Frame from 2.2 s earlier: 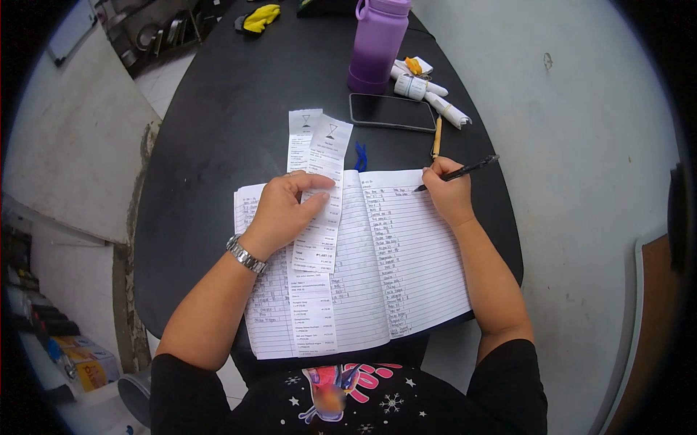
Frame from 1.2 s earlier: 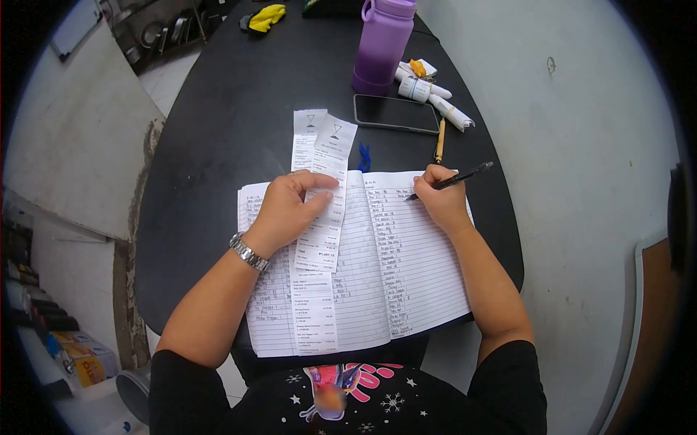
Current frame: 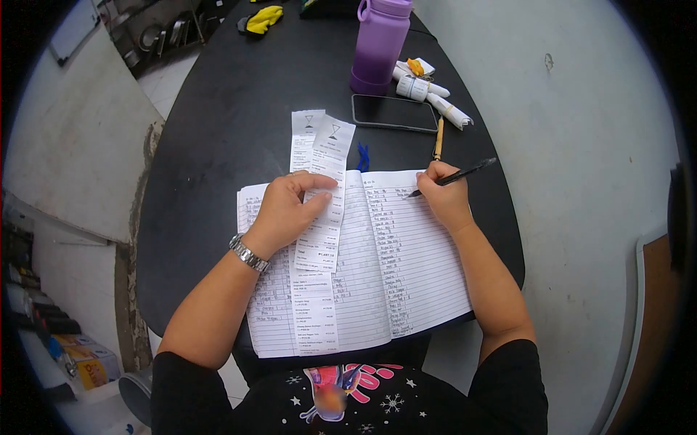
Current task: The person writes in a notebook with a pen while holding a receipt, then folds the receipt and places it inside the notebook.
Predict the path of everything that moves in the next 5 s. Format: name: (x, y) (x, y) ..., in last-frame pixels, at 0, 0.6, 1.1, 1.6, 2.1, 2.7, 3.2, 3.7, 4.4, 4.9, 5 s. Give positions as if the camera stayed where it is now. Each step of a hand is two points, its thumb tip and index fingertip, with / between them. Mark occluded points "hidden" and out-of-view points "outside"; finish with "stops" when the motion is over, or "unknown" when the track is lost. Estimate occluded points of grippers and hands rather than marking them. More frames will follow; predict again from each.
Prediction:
black pen: (452, 177) (452, 178) (452, 177) (456, 175) (463, 170) (461, 167) (406, 193) (390, 213) (385, 218) stops
shorter white paper receipt: (325, 194) (324, 193) (324, 193) (323, 192) (323, 192) (323, 184) stops
left hand: (330, 197)/(335, 185) (329, 197)/(334, 186) (330, 196)/(334, 185) (331, 196)/(336, 186) (323, 197)/(332, 185) (317, 196)/(328, 174) (322, 198)/(311, 141) (323, 197)/(309, 139) (322, 195)/(308, 138) (317, 180)/(311, 155) (318, 179)/(316, 164)
right hand: (419, 177)/(430, 189) (420, 178)/(432, 188) (422, 177)/(433, 189) (425, 175)/(436, 187) (430, 162)/(436, 176) (433, 150)/(430, 166) (365, 177)/(371, 168) (355, 203)/(357, 186) (352, 212)/(351, 197) stops

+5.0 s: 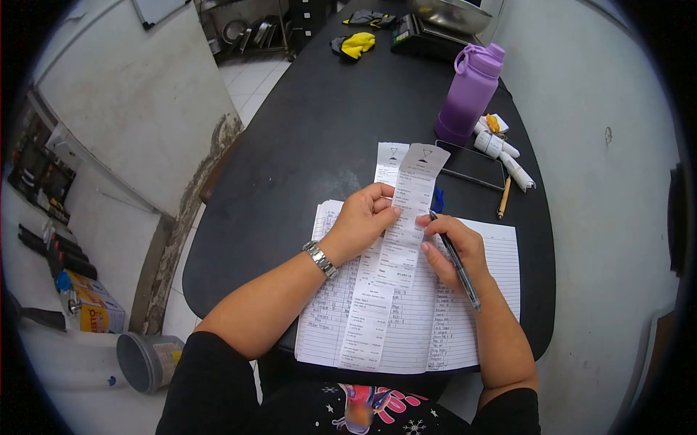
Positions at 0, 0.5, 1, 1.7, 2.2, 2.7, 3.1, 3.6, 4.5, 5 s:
black pen: (454, 259) (455, 259) (455, 260) (488, 313) (507, 331) (510, 335) (511, 301) (499, 259) (503, 257) (502, 292)
left hand: (401, 211)/(401, 197) (402, 211)/(401, 210) (400, 212)/(394, 216) stops
right hand: (426, 246)/(430, 233) (425, 246)/(430, 232) (427, 247)/(430, 229) (480, 290)/(466, 304) (501, 309)/(490, 324) (504, 314)/(494, 332) (494, 281)/(492, 295) (479, 240)/(479, 258) (478, 241)/(486, 255) (473, 279)/(484, 294)

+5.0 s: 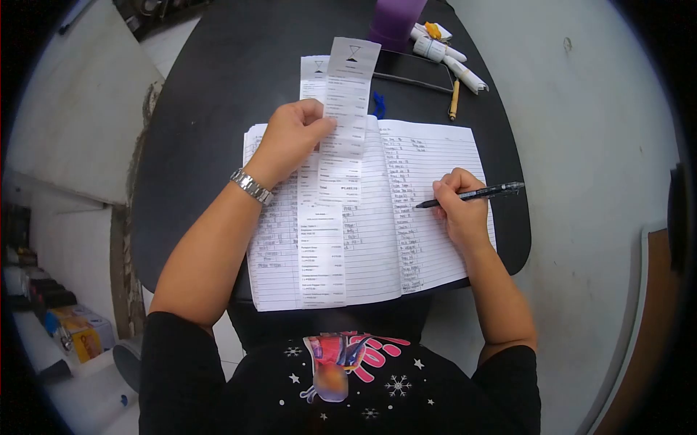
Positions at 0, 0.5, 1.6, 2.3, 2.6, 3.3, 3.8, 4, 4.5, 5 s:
black pen: (469, 196) (472, 198) (470, 203) (470, 203) (477, 176) (423, 120) (411, 136) (418, 136) (418, 133) (423, 133)
shorter white paper receipt: (345, 123) (345, 123) (345, 123) (345, 124) (346, 122) (346, 119) (348, 120) (352, 111) (354, 108) (358, 104)
right hand: (434, 184)/(449, 200) (436, 187)/(448, 203) (436, 191)/(446, 208) (434, 191)/(444, 208) (452, 151)/(444, 154) (378, 117)/(388, 106) (368, 127)/(382, 119) (373, 124)/(386, 116) (374, 121)/(387, 113) (377, 119)/(392, 110)

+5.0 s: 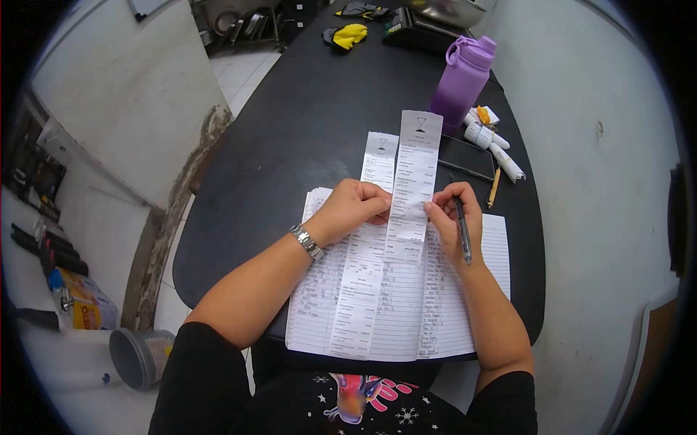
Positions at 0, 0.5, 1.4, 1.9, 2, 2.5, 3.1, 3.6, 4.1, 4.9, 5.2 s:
black pen: (462, 223) (463, 220) (465, 223) (461, 223) (458, 224) (433, 238) (435, 240) (408, 286) (406, 297) (404, 303) (404, 303)
shorter white paper receipt: (412, 189) (415, 188) (411, 216) (408, 216) (405, 218) (392, 212) (388, 212) stops
left hand: (390, 201)/(395, 205) (392, 204)/(396, 208) (392, 207)/(396, 210) (391, 209)/(394, 210) (391, 208)/(395, 206) (387, 197)/(393, 184) (384, 188)/(386, 177) stops
right hand: (426, 205)/(439, 200) (429, 203)/(442, 198) (429, 203)/(442, 198) (424, 206)/(437, 200) (422, 210)/(435, 202) (400, 240)/(409, 226) (405, 234)/(412, 218) (387, 283)/(391, 272) (395, 298)/(389, 286) (395, 303)/(384, 289) (396, 305)/(385, 291)

